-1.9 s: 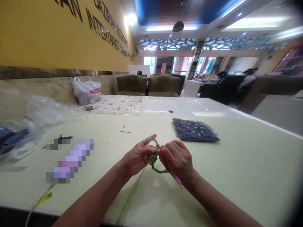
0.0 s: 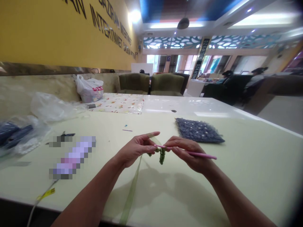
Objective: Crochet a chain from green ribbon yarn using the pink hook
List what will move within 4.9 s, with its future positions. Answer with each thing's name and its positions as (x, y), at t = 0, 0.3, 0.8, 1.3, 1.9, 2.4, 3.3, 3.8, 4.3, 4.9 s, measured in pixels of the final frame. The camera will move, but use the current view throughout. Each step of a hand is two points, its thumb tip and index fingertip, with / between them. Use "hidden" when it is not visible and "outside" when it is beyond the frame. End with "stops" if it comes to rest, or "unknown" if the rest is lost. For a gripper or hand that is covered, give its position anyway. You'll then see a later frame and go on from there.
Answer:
pink crochet hook: (187, 153) (187, 153) (188, 155) (177, 162) (182, 159) (185, 152) (174, 157) (171, 164) (175, 159) (176, 156)
green ribbon yarn chain: (161, 154) (156, 154) (155, 153) (154, 149) (154, 149) (157, 149) (163, 156) (159, 157) (150, 149) (160, 155)
left hand: (158, 149)/(160, 133) (155, 148)/(159, 134) (155, 146)/(159, 133) (157, 146)/(158, 132) (155, 144)/(158, 133) (158, 146)/(159, 134) (162, 148)/(153, 129) (163, 151)/(160, 137) (152, 142)/(154, 131) (162, 149)/(162, 137)
right hand: (172, 148)/(164, 150) (173, 149)/(163, 152) (173, 149)/(163, 153) (164, 151)/(163, 156) (167, 149)/(166, 153) (169, 146)/(168, 154) (162, 147)/(163, 154) (161, 151)/(165, 159) (164, 148)/(163, 153) (165, 148)/(163, 152)

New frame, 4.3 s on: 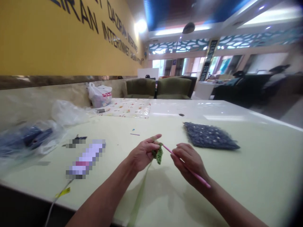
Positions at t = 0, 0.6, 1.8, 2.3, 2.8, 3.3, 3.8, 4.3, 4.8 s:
pink crochet hook: (185, 165) (185, 162) (193, 158) (195, 160) (190, 165) (188, 171) (195, 159) (190, 154) (187, 160)
green ribbon yarn chain: (158, 154) (168, 160) (169, 160) (164, 162) (164, 158) (164, 158) (160, 151) (172, 161) (167, 162)
left hand: (160, 147)/(162, 136) (171, 154)/(171, 141) (164, 151)/(164, 136) (162, 154)/(164, 140) (165, 152)/(160, 134) (169, 157)/(170, 143) (162, 151)/(163, 136) (171, 155)/(168, 137) (172, 155)/(169, 139)
right hand: (173, 154)/(172, 158) (174, 153)/(172, 157) (179, 154)/(172, 156) (181, 158)/(172, 160) (173, 157)/(170, 161) (172, 156)/(173, 162) (180, 153)/(179, 161) (177, 150)/(173, 155) (174, 151)/(175, 160)

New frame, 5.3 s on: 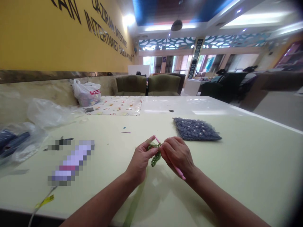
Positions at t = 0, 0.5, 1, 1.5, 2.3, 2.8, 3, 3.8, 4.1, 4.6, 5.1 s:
pink crochet hook: (170, 158) (173, 157) (173, 157) (171, 157) (178, 153) (179, 152) (181, 150) (184, 152) (180, 157) (177, 160) (172, 163)
green ribbon yarn chain: (155, 156) (160, 159) (160, 160) (158, 158) (147, 150) (158, 154) (160, 153) (155, 151) (154, 149) stops
left hand: (161, 147)/(156, 136) (161, 148)/(156, 135) (161, 151)/(155, 136) (159, 150)/(155, 136) (148, 143)/(150, 133) (157, 145)/(161, 138) (157, 148)/(161, 140) (153, 146)/(158, 140) (156, 148)/(161, 140) (154, 142)/(151, 130) (154, 144)/(149, 131)
right hand: (162, 146)/(164, 154) (160, 149)/(163, 155) (160, 149)/(163, 155) (159, 148)/(163, 155) (166, 146)/(169, 155) (166, 145)/(161, 147) (168, 144)/(163, 148) (170, 147)/(162, 152) (165, 150)/(162, 155) (163, 149)/(160, 153) (160, 149)/(162, 155)

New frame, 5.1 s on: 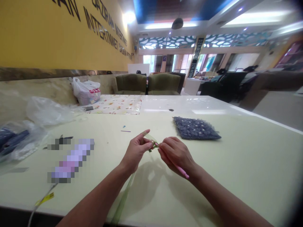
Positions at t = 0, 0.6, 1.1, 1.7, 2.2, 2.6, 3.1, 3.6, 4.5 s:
pink crochet hook: (172, 161) (176, 162) (183, 148) (178, 152) (175, 158) (170, 158) (170, 158) (170, 158) (176, 153)
green ribbon yarn chain: (152, 146) (155, 149) (152, 142) (160, 149) (154, 157) (153, 155) (153, 158) (154, 156) (142, 149)
left hand: (154, 143)/(149, 130) (157, 148)/(157, 136) (151, 142)/(152, 129) (157, 148)/(155, 129) (160, 147)/(157, 132) (159, 145)/(154, 132) (158, 148)/(160, 140) (160, 147)/(156, 134) (148, 141)/(150, 130)
right hand: (160, 147)/(162, 154) (161, 150)/(161, 153) (168, 144)/(167, 150) (165, 146)/(162, 151) (160, 147)/(163, 154) (159, 147)/(162, 153) (159, 148)/(162, 154) (160, 148)/(163, 154) (164, 147)/(166, 155)

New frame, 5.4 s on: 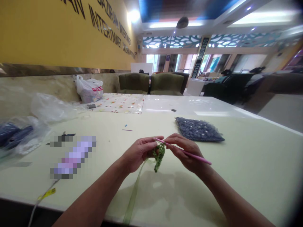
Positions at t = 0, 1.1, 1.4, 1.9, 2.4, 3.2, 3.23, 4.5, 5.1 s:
pink crochet hook: (183, 151) (184, 154) (180, 159) (175, 163) (172, 162) (183, 153) (183, 152) (173, 160) (175, 159)
green ribbon yarn chain: (159, 155) (155, 149) (154, 147) (156, 154) (157, 154) (153, 152) (153, 152) (159, 159) (155, 158)
left hand: (159, 143)/(164, 138) (155, 144)/(160, 135) (156, 141)/(159, 133) (157, 142)/(155, 133) (159, 146)/(153, 131) (153, 142)/(153, 128) (153, 142)/(153, 128) (163, 148)/(160, 134) (158, 147)/(160, 135)
right hand: (169, 146)/(163, 145) (169, 149)/(160, 150) (165, 150)/(162, 153) (162, 150)/(159, 151) (161, 148)/(161, 151) (169, 147)/(165, 150) (170, 146)/(166, 150) (163, 146)/(165, 153) (163, 149)/(166, 153)

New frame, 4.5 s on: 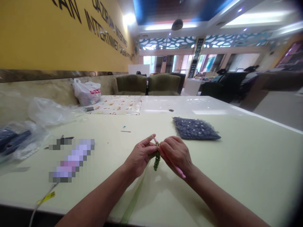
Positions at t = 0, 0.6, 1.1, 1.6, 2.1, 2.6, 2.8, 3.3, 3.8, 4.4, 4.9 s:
pink crochet hook: (169, 158) (171, 158) (174, 157) (172, 156) (172, 158) (169, 160) (173, 158) (172, 155) (177, 149) (178, 149) (179, 151)
green ribbon yarn chain: (156, 158) (152, 158) (144, 151) (158, 156) (158, 161) (152, 156) (147, 151) (157, 158) (163, 156) (153, 150) (150, 150)
left hand: (160, 147)/(157, 134) (155, 146)/(156, 135) (148, 142)/(151, 132) (158, 146)/(159, 135) (159, 150)/(158, 133) (155, 146)/(155, 134) (149, 142)/(151, 132) (159, 148)/(160, 138) (152, 142)/(155, 143) (152, 145)/(154, 132) (150, 143)/(153, 131)
right hand: (159, 146)/(162, 153) (160, 148)/(162, 153) (162, 149)/(164, 155) (161, 148)/(163, 154) (159, 150)/(162, 154) (159, 149)/(162, 156) (161, 149)/(163, 156) (161, 147)/(159, 148) (165, 143)/(161, 144) (166, 145)/(159, 147) (166, 146)/(158, 149)

